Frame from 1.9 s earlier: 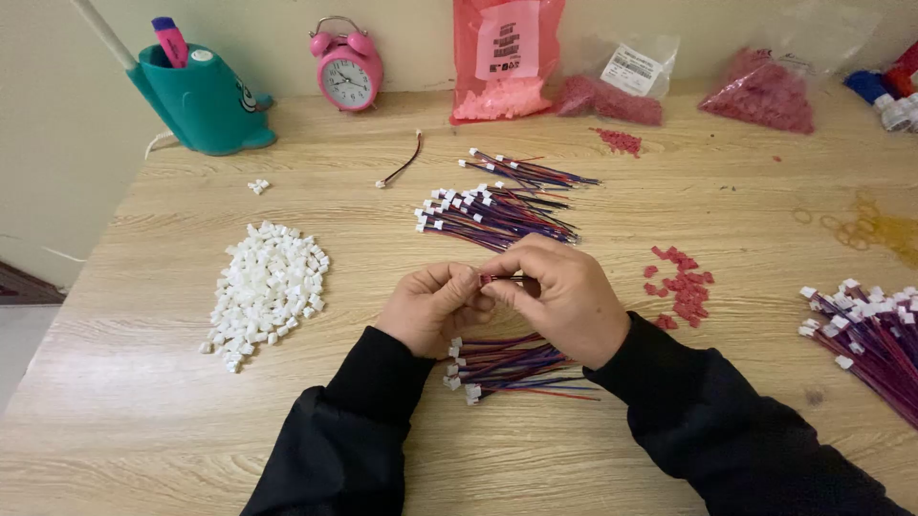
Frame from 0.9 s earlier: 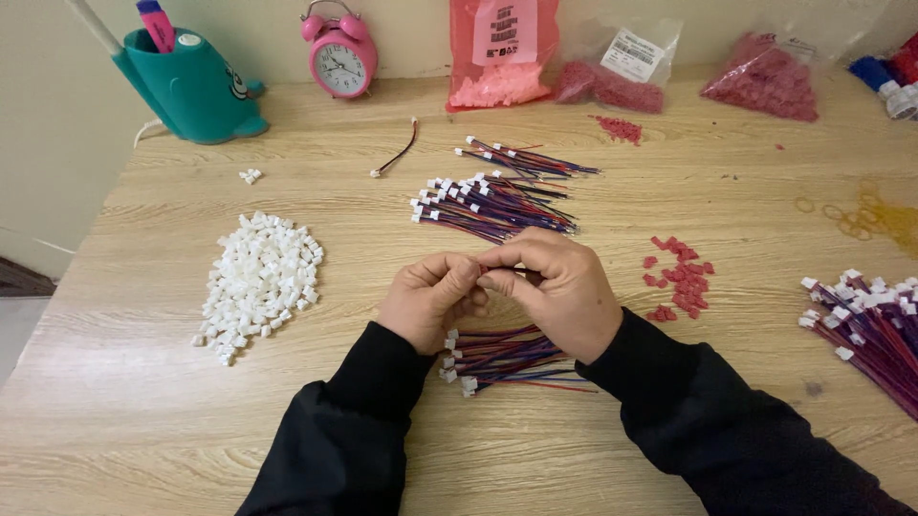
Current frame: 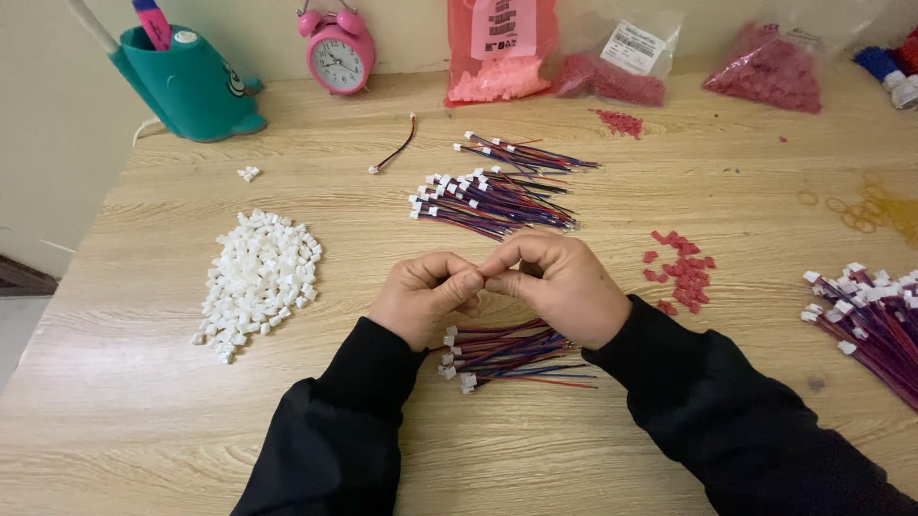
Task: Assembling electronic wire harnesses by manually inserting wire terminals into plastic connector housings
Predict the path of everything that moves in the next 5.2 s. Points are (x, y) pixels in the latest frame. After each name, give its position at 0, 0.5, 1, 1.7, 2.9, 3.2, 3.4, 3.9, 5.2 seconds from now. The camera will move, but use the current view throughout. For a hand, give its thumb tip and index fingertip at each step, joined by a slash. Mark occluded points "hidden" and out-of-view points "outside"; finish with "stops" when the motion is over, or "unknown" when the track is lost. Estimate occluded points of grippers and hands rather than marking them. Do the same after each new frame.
wire harness with white connector: hidden hidden hidden (459, 226) (451, 236) (474, 242) (494, 240) (478, 254) (479, 260)
left hand: (478, 275)/(478, 282) (472, 271)/(476, 278) (444, 240)/(445, 236) (446, 226)/(444, 221) (438, 252)/(441, 240) (443, 251)/(452, 240) (455, 256)/(463, 246) (458, 258)/(455, 235) (457, 258)/(463, 268)
right hand: (480, 279)/(480, 272) (478, 271)/(476, 270) (479, 280)/(477, 275) (654, 247)/(657, 239) (562, 300)/(570, 293) (562, 277)/(554, 273) (527, 287)/(512, 279) (467, 257)/(460, 250) (462, 259)/(454, 249)

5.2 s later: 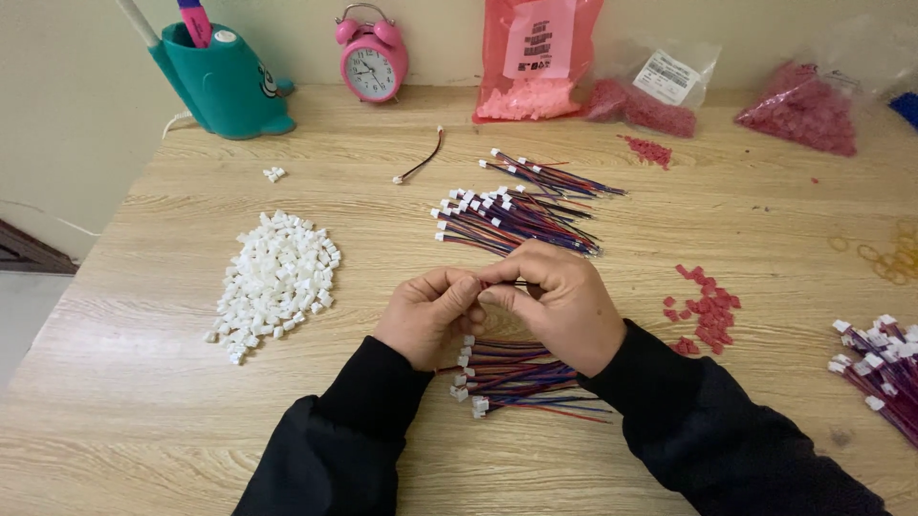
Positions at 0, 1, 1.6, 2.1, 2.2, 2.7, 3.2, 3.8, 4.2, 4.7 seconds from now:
wire harness with white connector: (499, 285) (486, 298) (493, 303) (489, 296) (489, 293) hidden hidden hidden hidden hidden
wire harness with white connector: hidden hidden hidden hidden hidden (472, 244) (486, 258) (508, 278) (494, 281) (492, 288)
left hand: (475, 279)/(480, 290) (475, 295)/(476, 302) (476, 294)/(479, 301) (479, 293)/(482, 301) (478, 291)/(480, 294) (451, 241)/(434, 229) (454, 276)/(438, 269) (461, 279)/(463, 272) (448, 272)/(451, 258) (448, 274)/(451, 265)
right hand: (483, 285)/(476, 275) (483, 299)/(478, 293) (492, 300)/(485, 303) (486, 289)/(487, 297) (485, 290)/(485, 292) (669, 250)/(668, 240) (672, 267)/(680, 265) (673, 255)/(671, 253) (634, 252)/(630, 242) (590, 242)/(586, 229)

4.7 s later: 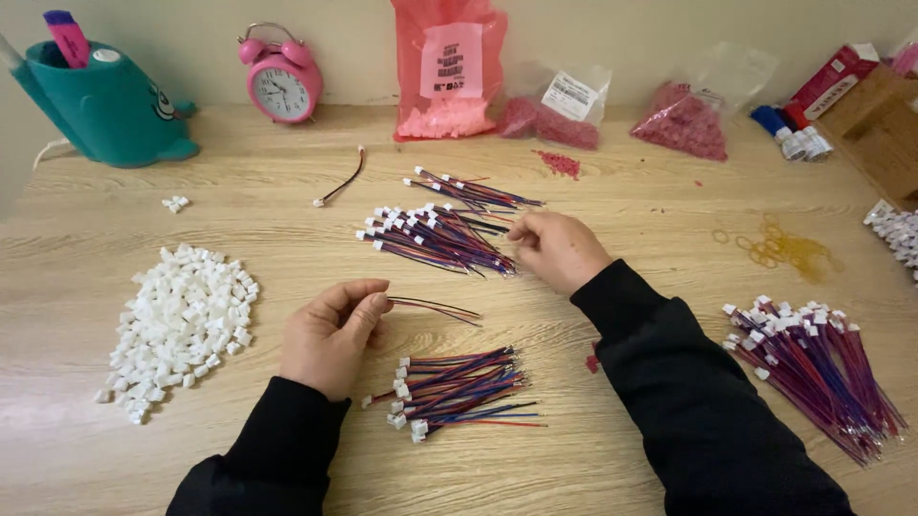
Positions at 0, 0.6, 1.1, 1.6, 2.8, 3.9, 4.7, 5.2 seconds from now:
wire harness with white connector: (426, 305) (433, 309) (440, 308) (410, 300) (424, 307) (410, 308) (415, 327) (426, 333)
left hand: (379, 296)/(382, 286) (385, 300)/(389, 290) (396, 306)/(395, 296) (392, 298)/(393, 285) (398, 305)/(394, 284) (396, 305)/(390, 278) (409, 328)/(410, 293) (369, 290)/(368, 268)
right hand: (517, 252)/(512, 239) (498, 268)/(496, 258) (516, 244)/(514, 241) (421, 298)/(412, 294) (409, 314)/(392, 306) (408, 303)/(397, 301) (406, 332)/(406, 322) (426, 332)/(417, 326)

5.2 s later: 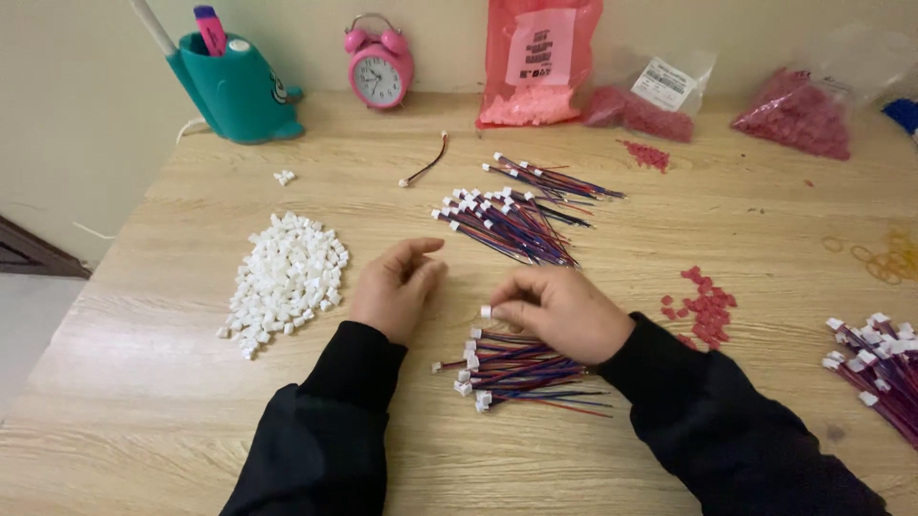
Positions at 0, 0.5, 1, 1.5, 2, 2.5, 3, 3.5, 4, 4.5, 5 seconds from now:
wire harness with white connector: hidden (492, 254) (519, 271) (515, 270) (518, 271) (519, 272) (519, 272) (496, 265) (506, 269) (502, 272) (496, 275)
small red plastic clip: hidden hidden hidden (654, 286) (633, 267) (627, 268) (636, 247) (498, 264) (497, 268) (496, 272) (495, 276)
left hand: (443, 267)/(444, 247) (457, 236)/(459, 227) (482, 260)/(482, 254) (472, 256)/(477, 254) (479, 261)/(483, 255) (481, 262)/(482, 253) (484, 260)/(486, 256) (482, 258)/(485, 254) (486, 267)/(483, 248) (486, 268)/(483, 247) (479, 268)/(478, 242)
right hand: (495, 310)/(487, 304) (686, 275)/(677, 269) (669, 299)/(674, 293) (656, 273)/(663, 275) (653, 264)/(653, 259) (629, 266)/(636, 261) (638, 255)/(644, 242) (500, 272)/(494, 260) (493, 272)/(494, 264) (490, 277)/(486, 267) (496, 275)/(486, 267)

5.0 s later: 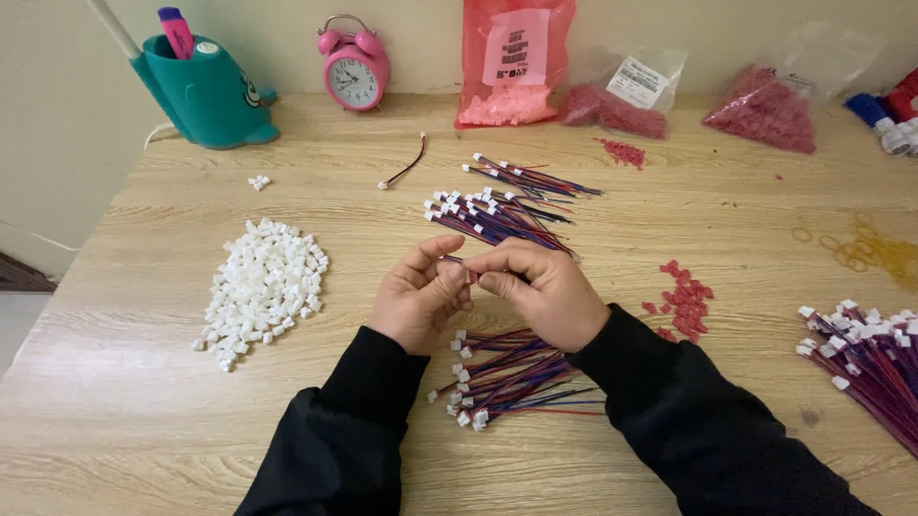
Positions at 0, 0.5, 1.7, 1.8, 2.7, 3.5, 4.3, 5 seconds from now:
wire harness with white connector: hidden (463, 262) (466, 263) (470, 263) (459, 258) (483, 270) (510, 271) (501, 272)
small red plastic clip: hidden hidden hidden hidden hidden (648, 304) (554, 275) (491, 272)
left hand: (460, 268)/(457, 243) (467, 277)/(467, 247) (477, 277)/(476, 246) (481, 278)/(478, 246) (474, 268)/(470, 237) (434, 268)/(433, 256) (470, 273)/(473, 261) (481, 272)/(476, 246)
right hand: (476, 275)/(465, 267) (472, 286)/(467, 276) (471, 278)/(469, 266) (471, 277)/(468, 267) (488, 274)/(477, 257) (651, 305)/(653, 297) (558, 280)/(546, 256) (490, 277)/(484, 267)

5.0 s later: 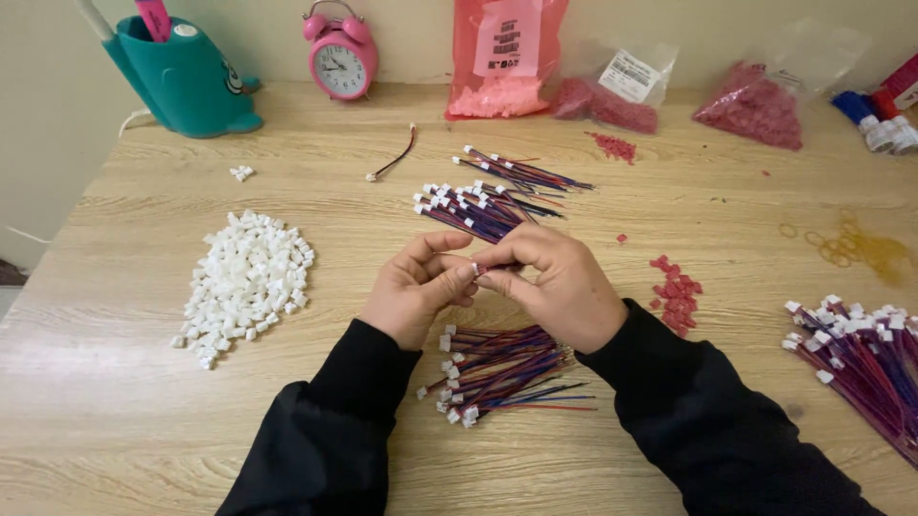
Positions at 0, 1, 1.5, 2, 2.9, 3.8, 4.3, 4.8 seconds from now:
wire harness with white connector: hidden hidden hidden hidden hidden (454, 241) (488, 255) (509, 267)
small red plastic clip: (621, 238) (621, 238) (621, 238) (621, 238) hidden hidden (524, 255) (493, 268)
left hand: (471, 268)/(465, 242) (469, 263)/(472, 277) (467, 269)/(465, 285) (475, 279)/(471, 287) (416, 246)/(427, 223) (422, 243)/(419, 231) (465, 264)/(466, 249) (478, 274)/(471, 254)
right hand: (480, 273)/(473, 263) (473, 277)/(466, 263) (474, 283)/(468, 270) (477, 286)/(476, 273) (613, 242)/(618, 235) (629, 205)/(631, 208) (521, 272)/(514, 243) (488, 273)/(486, 264)

